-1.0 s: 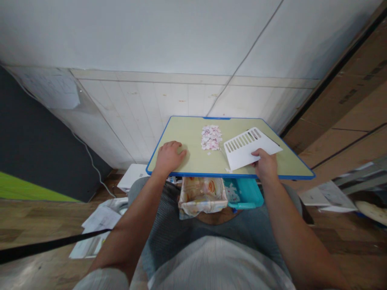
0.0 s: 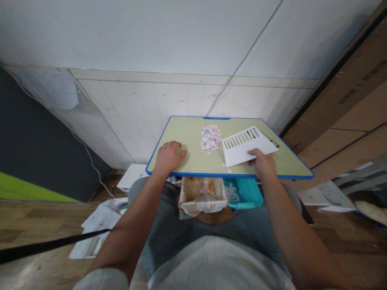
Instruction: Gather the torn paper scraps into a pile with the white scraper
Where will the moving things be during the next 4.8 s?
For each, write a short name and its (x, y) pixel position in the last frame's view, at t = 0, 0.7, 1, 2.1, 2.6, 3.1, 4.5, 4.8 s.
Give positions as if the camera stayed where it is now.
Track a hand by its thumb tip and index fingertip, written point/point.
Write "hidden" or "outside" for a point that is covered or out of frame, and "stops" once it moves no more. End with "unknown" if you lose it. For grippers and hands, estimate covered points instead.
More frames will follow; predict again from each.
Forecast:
white slotted plastic scraper: (247, 146) (249, 145) (245, 148) (231, 135) (242, 145) (250, 148) hidden (252, 155)
left hand: (183, 150)/(181, 147) (184, 150)/(182, 147) (183, 150)/(182, 147) (184, 150)/(182, 147) (184, 151)/(183, 147) (184, 150)/(183, 147) (194, 123)/(193, 120) (196, 124)/(199, 120)
right hand: (247, 150)/(251, 146) (246, 150)/(250, 147) (248, 151)/(251, 147) (227, 145)/(231, 149) (239, 151)/(243, 153) (250, 154)/(255, 151) unknown

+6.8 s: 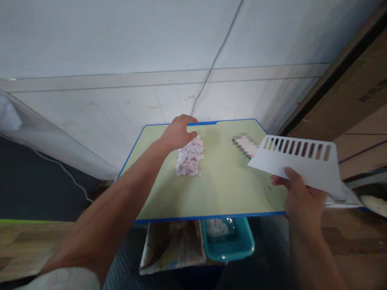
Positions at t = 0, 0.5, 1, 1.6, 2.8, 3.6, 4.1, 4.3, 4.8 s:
white slotted plastic scraper: (298, 161) (238, 152) (200, 137) (192, 154) (202, 146) (200, 149) (196, 159) (196, 161) (188, 173)
left hand: (194, 133)/(198, 124) (196, 142)/(196, 132) (173, 127)/(175, 132) (173, 138)/(173, 137) stops
right hand: (284, 166)/(293, 166) (232, 163)/(235, 168) (189, 148)/(199, 161) (184, 169)/(195, 179) (192, 161)/(207, 175) (191, 166)/(205, 178) (187, 178)/(202, 184) (188, 180)/(203, 186) (182, 194)/(197, 198)

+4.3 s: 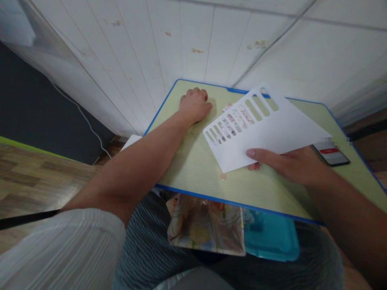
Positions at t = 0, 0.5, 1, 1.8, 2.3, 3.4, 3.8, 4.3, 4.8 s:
white slotted plastic scraper: (259, 131) (247, 144) (248, 144) (261, 122) (264, 144) (249, 147) (243, 146) (240, 152) (284, 110)
left hand: (208, 106)/(208, 99) (208, 105)/(210, 100) (208, 106)/(210, 101) (209, 105)/(209, 102) (211, 107)/(210, 99) (221, 100)/(209, 98) (213, 105)/(209, 99) (208, 105)/(208, 101) (208, 105)/(208, 100)
right hand: (240, 153)/(256, 166) (234, 168)/(248, 179) (235, 170)/(250, 179) (239, 142)/(252, 158) (258, 164)/(272, 167) (245, 170)/(251, 170) (238, 172)/(242, 175) (238, 175)/(242, 177) (254, 126)/(264, 144)

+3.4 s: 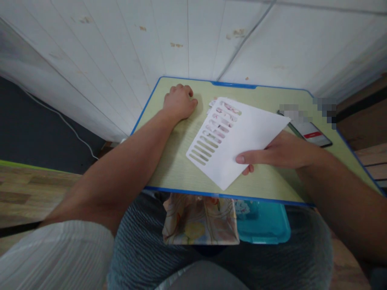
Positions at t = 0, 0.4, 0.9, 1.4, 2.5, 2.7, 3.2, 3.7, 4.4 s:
white slotted plastic scraper: (233, 140) (227, 140) (225, 146) (263, 99) (252, 127) (254, 124) (249, 146) (248, 150) (253, 143)
left hand: (205, 95)/(194, 94) (199, 101)/(194, 95) (194, 101)/(194, 97) (194, 102)/(194, 96) (196, 105)/(195, 95) (195, 102)/(195, 95) (194, 101)/(193, 96) (193, 100)/(192, 97) (195, 103)/(194, 96)
right hand: (230, 163)/(238, 163) (223, 166)/(229, 169) (224, 169)/(229, 171) (236, 119)/(249, 135) (247, 148)/(259, 152) (250, 146)/(255, 145) (256, 160)/(251, 150) (260, 167)/(255, 152) (262, 157)/(253, 150)

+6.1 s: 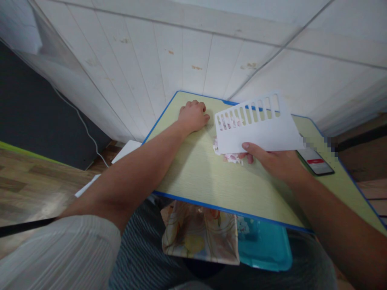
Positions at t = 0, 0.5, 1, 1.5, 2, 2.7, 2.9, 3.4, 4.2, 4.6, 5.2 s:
white slotted plastic scraper: (257, 129) (253, 145) (259, 158) (258, 167) (261, 141) (267, 127) (262, 130) (256, 134) (257, 135) (264, 131) (252, 139)
right hand: (237, 145)/(254, 163) (244, 166)/(258, 172) (260, 179)/(270, 178) (267, 186)/(266, 179) (256, 157)/(267, 163) (251, 140)/(263, 159) (246, 146)/(260, 162) (242, 149)/(255, 164) (242, 151)/(259, 165) (247, 146)/(261, 162) (240, 156)/(255, 169)

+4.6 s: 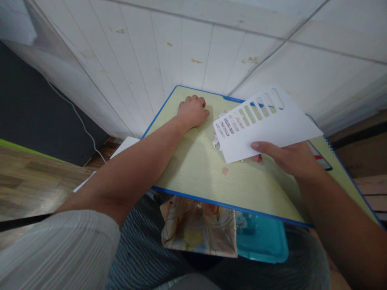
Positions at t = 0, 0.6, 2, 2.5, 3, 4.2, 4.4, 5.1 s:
white slotted plastic scraper: (264, 127) (252, 134) (254, 137) (251, 140) (275, 118) (287, 116) (288, 122) (297, 152)
right hand: (247, 142)/(260, 158) (239, 152)/(254, 165) (238, 160)/(251, 169) (237, 164)/(252, 173) (259, 129)/(265, 121) (274, 121)/(280, 117) (275, 126)/(279, 122) (278, 158)/(278, 164)

